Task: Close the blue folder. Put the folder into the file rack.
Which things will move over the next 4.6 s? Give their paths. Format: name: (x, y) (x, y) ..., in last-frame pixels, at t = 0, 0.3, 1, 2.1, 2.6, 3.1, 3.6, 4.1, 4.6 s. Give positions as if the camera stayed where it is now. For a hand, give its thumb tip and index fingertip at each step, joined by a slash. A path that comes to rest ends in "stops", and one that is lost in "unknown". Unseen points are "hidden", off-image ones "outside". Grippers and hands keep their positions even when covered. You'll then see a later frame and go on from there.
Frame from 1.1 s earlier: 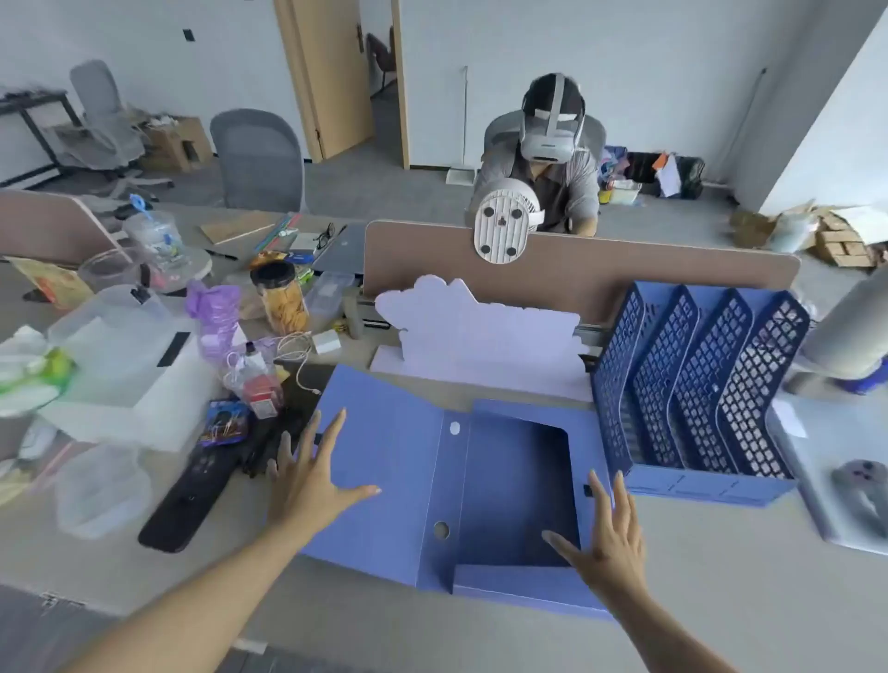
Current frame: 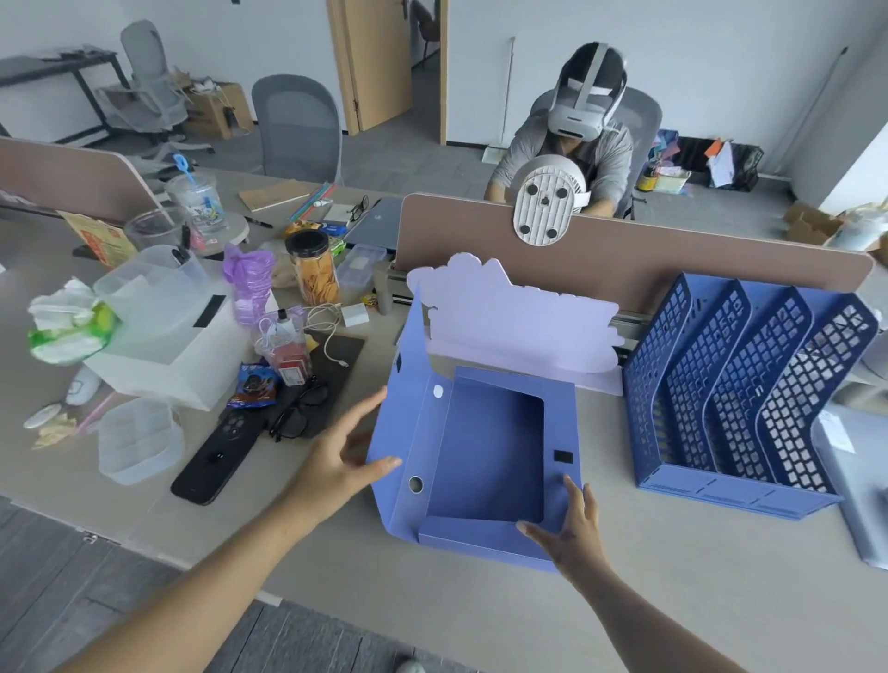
blue box folder: (472, 461) (490, 454) (510, 461) (520, 469) (517, 467) (576, 403) (801, 405) (793, 361) (761, 325)
left hand: (400, 461)/(393, 394) (456, 426)/(463, 396) (497, 477)/(434, 423) (516, 488)/(466, 408) (508, 489)/(460, 410) (542, 440)/(511, 343) (807, 383)/(749, 328) (828, 281)/(764, 281) (776, 291)/(761, 261)
right hand: (517, 518)/(562, 475) (531, 422)/(543, 396) (558, 507)/(582, 455) (579, 488)/(593, 458) (559, 476)/(575, 465) (656, 406)/(675, 382) (871, 422)/outside (827, 374)/outside (737, 388)/(796, 375)

